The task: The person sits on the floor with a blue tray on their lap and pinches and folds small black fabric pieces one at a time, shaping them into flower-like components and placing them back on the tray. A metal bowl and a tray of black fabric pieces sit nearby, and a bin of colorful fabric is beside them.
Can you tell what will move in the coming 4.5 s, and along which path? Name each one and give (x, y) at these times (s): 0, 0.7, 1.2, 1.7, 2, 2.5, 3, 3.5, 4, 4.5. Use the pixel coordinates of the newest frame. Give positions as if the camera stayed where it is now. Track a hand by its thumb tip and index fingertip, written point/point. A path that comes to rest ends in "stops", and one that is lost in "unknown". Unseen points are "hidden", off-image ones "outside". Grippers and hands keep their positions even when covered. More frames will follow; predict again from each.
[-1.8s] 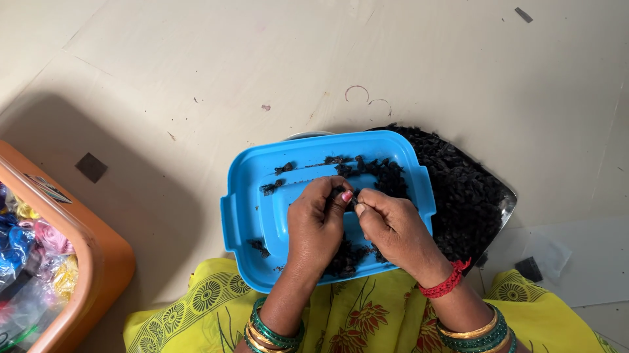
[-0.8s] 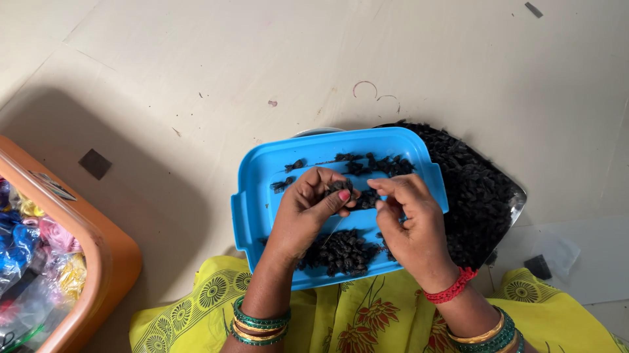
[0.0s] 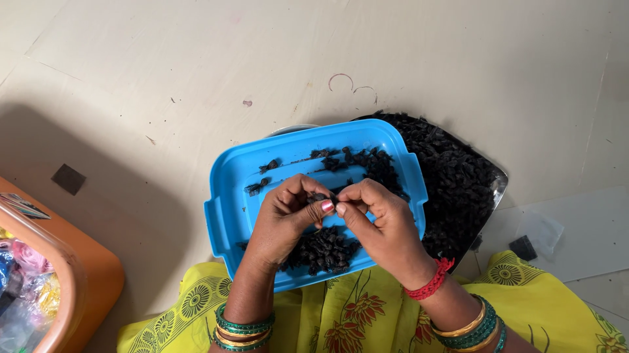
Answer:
small bunch of black fabric pieces on thread: (325, 198) (323, 198) (325, 199) (323, 206) (262, 177) (321, 180) (337, 184) (318, 188) (235, 160) (212, 160)
left hand: (328, 202)/(324, 198) (327, 205)/(327, 193) (334, 211)/(328, 196) (328, 214)/(326, 203) (273, 167)/(266, 166) (326, 185)/(325, 178) (336, 189)/(337, 184) (322, 190)/(318, 183) (243, 155)/(239, 157) (214, 160)/(211, 159)
right hand: (340, 209)/(342, 201) (337, 211)/(341, 202) (341, 207)/(340, 202) (343, 214)/(351, 216) (346, 223)/(349, 225) (370, 180)/(373, 155) (341, 198)/(343, 185) (336, 195)/(333, 199) (334, 199)/(336, 199) (325, 207)/(330, 201)

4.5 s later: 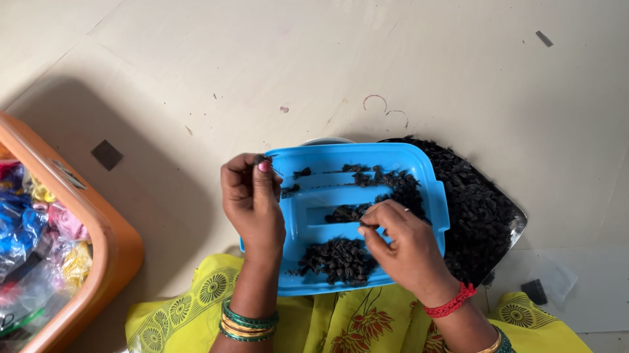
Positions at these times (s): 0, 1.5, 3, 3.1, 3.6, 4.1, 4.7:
small bunch of black fabric pieces on thread: (260, 162) (325, 193) hidden hidden hidden hidden hidden
left hand: (263, 163)/(259, 161) (327, 192)/(327, 189) (274, 189)/(279, 196) (302, 198)/(304, 215) (292, 232)/(291, 250) (256, 290)/(272, 294) (145, 341)/(163, 351)
right hand: (362, 230)/(369, 224) (385, 206)/(388, 199) (357, 224)/(361, 200) (344, 237)/(350, 185) (346, 251)/(345, 210) (346, 268)/(341, 268) outside/(357, 337)

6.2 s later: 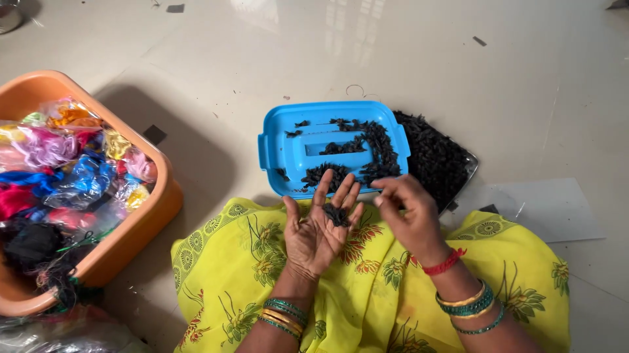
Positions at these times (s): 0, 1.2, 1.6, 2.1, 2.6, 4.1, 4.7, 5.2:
small bunch of black fabric pieces on thread: (335, 215) (348, 216) (337, 215) (323, 208) (332, 210) (347, 216) (359, 224) (309, 204)
left hand: (282, 194)/(332, 169) (355, 218)/(354, 214) (345, 212)/(339, 210) (321, 206)/(323, 199) (330, 205)/(340, 201) (349, 217)/(360, 206) (354, 221)/(367, 202) (305, 198)/(314, 195)
right hand: (382, 196)/(379, 182) (364, 220)/(364, 214) (355, 223)/(362, 220) (382, 211)/(383, 201) (376, 212)/(375, 202) (355, 218)/(359, 213) (375, 214)/(379, 214) (392, 216)/(391, 214)

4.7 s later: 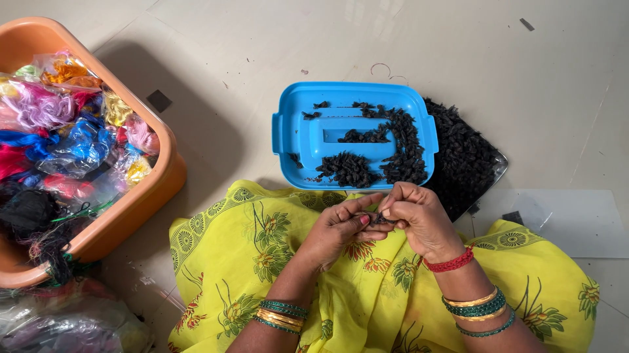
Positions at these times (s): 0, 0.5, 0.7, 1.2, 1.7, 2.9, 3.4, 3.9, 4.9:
small bunch of black fabric pieces on thread: (371, 218) (318, 192) (336, 205) (357, 212) (358, 213) (319, 203) (354, 199) (359, 208) (355, 199)
left hand: (367, 215)/(382, 195) (313, 185)/(323, 182) (337, 201)/(349, 198) (364, 215)/(366, 208) (364, 214)/(365, 214) (315, 187)/(319, 186) (352, 200)/(354, 199) (361, 209)/(362, 208) (355, 201)/(355, 202)
right hand: (390, 208)/(394, 208) (408, 212)/(408, 210) (406, 202)/(408, 198) (379, 213)/(375, 209) (376, 217)/(378, 213) (404, 198)/(391, 182) (376, 209)/(373, 197) (370, 210)/(373, 206) (390, 199)/(382, 190)

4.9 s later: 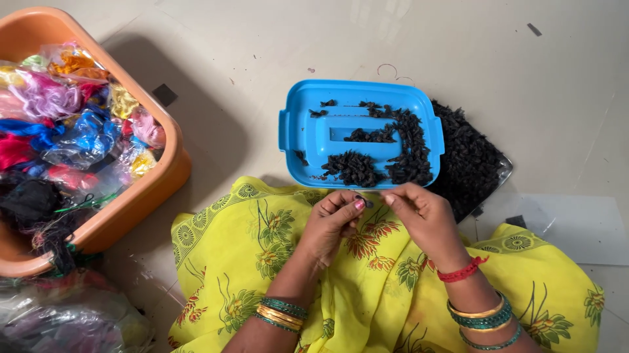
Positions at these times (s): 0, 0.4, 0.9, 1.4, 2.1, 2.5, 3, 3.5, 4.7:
small bunch of black fabric pieces on thread: (358, 201) (354, 205) (333, 203) (337, 212) (342, 212) (341, 223) (338, 224) (340, 227) hidden
left hand: (358, 203)/(358, 204) (359, 203)/(359, 204) (333, 185)/(336, 197) (307, 179)/(345, 189) (283, 180)/(351, 161) (283, 182)/(349, 158) (290, 179)/(357, 163) (293, 182)/(355, 165) (159, 296)/(119, 255)
right hand: (393, 202)/(386, 193) (376, 211)/(378, 204) (386, 204)/(382, 193) (447, 171)/(447, 158) (362, 216)/(363, 208) (355, 223)/(357, 213) (412, 174)/(415, 157) (343, 233)/(340, 219) (441, 169)/(437, 160)

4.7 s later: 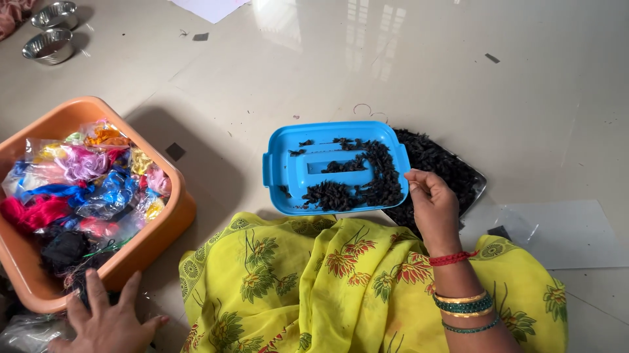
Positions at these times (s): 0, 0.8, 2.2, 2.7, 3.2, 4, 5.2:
large strung cluster of black fabric pieces: (331, 195) (331, 195) (348, 214) (341, 230) (339, 226) (363, 236) (347, 249)
left hand: (174, 318)/(140, 281) (290, 213)/(286, 189) (315, 193)/(312, 190) (312, 221)/(311, 204) (312, 231)/(302, 224) (355, 251)/(353, 229) (343, 234)/(345, 231)
right hand: (412, 184)/(408, 176) (385, 179)/(382, 173) (362, 245)/(332, 214) (361, 233)/(355, 226) (368, 228)/(363, 218) (366, 220)/(361, 214) (357, 236)/(349, 222)

